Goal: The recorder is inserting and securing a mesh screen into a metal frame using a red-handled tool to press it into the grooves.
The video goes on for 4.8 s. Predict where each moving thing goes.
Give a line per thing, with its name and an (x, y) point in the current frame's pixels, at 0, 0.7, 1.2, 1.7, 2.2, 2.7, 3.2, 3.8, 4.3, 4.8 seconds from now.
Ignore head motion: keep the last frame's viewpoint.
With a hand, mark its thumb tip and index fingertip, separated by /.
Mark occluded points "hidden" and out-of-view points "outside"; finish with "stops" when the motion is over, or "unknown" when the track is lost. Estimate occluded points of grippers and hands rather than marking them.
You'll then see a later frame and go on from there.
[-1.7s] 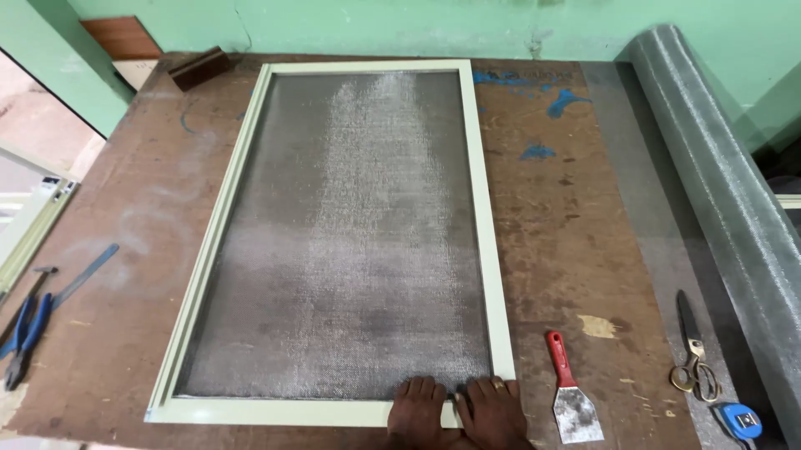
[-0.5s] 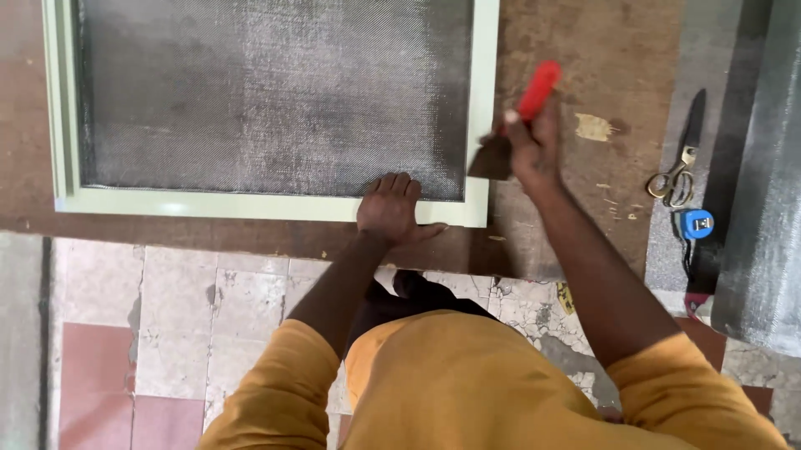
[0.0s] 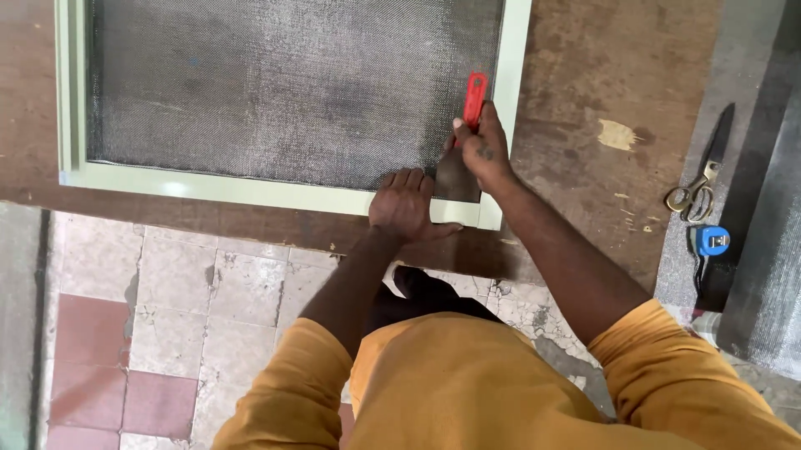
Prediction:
red-handled putty knife: (466, 138) (467, 142) (462, 144) (416, 143) (411, 159) (355, 127) (359, 131) (348, 130) (312, 128) (328, 131)
left hand: (457, 228)/(421, 190) (460, 226)/(423, 188) (416, 225)/(385, 184) (415, 220)/(378, 178) (399, 213)/(364, 171) (349, 210)/(317, 169) (353, 214)/(323, 179) (312, 214)/(283, 172) stops
right hand: (455, 120)/(463, 115) (461, 126)/(478, 121) (453, 129)/(464, 123) (408, 137)/(423, 117) (413, 154)/(422, 137) (352, 110)/(360, 114) (358, 121)/(365, 122) (348, 114)/(355, 118) (308, 112)/(313, 117) (322, 123)/(336, 134)

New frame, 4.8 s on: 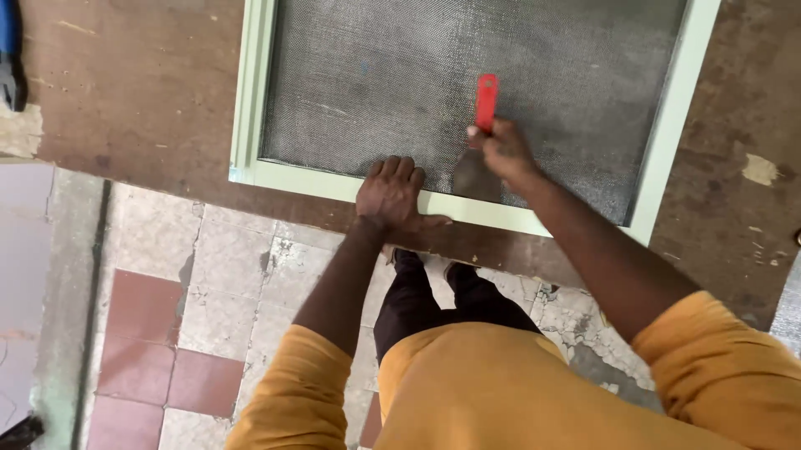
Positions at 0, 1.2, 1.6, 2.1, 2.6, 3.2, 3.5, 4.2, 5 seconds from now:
red-handled putty knife: (481, 139) (470, 145) (504, 152) (444, 124) (392, 127) (408, 145) (378, 130) (337, 123) (328, 118)
left hand: (449, 223)/(416, 176) (457, 219)/(421, 174) (460, 221)/(421, 177) (390, 215)/(354, 173) (384, 215)/(351, 175) (379, 219)/(345, 170) (352, 224)/(328, 177) (320, 222)/(252, 152) (319, 217)/(252, 153)
right hand: (467, 129)/(473, 140) (473, 141)/(462, 150) (510, 149)/(501, 153) (448, 98)/(437, 115) (386, 101)/(385, 123) (408, 140)/(407, 149) (378, 112)/(377, 124) (335, 112)/(334, 126) (327, 102)/(321, 111)

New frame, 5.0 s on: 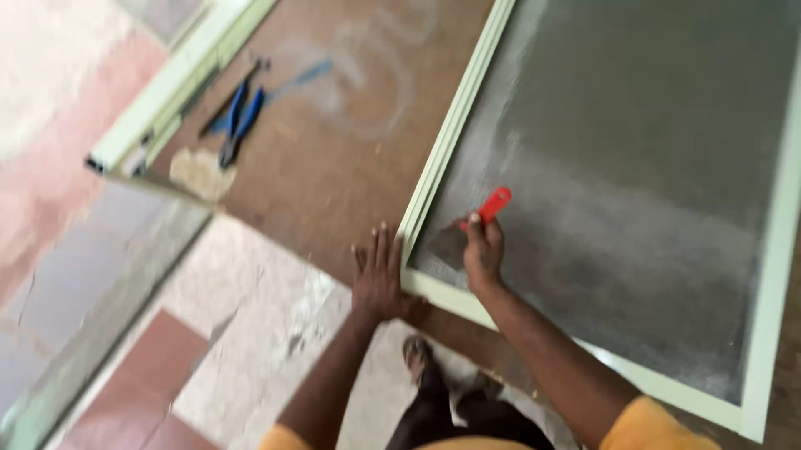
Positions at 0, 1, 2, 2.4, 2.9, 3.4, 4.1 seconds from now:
red-handled putty knife: (469, 225) (559, 337) (560, 306) (561, 319) (552, 308) (350, 203) (340, 149)
pale metal frame with mesh screen: (619, 175) (645, 170) (615, 114) (625, 123) (603, 105) (587, 113) (587, 113)
left hand: (429, 298)/(399, 233) (503, 305)/(479, 305) (404, 207)/(399, 171) (423, 236)/(429, 185) (430, 253)/(442, 212) (346, 212)/(342, 207) (296, 88)/(284, 76)
right hand: (474, 214)/(464, 219) (587, 319)/(573, 328) (567, 283)/(561, 293) (575, 300)/(568, 305) (565, 293)/(557, 298) (513, 280)/(507, 278) (512, 297)/(508, 297)

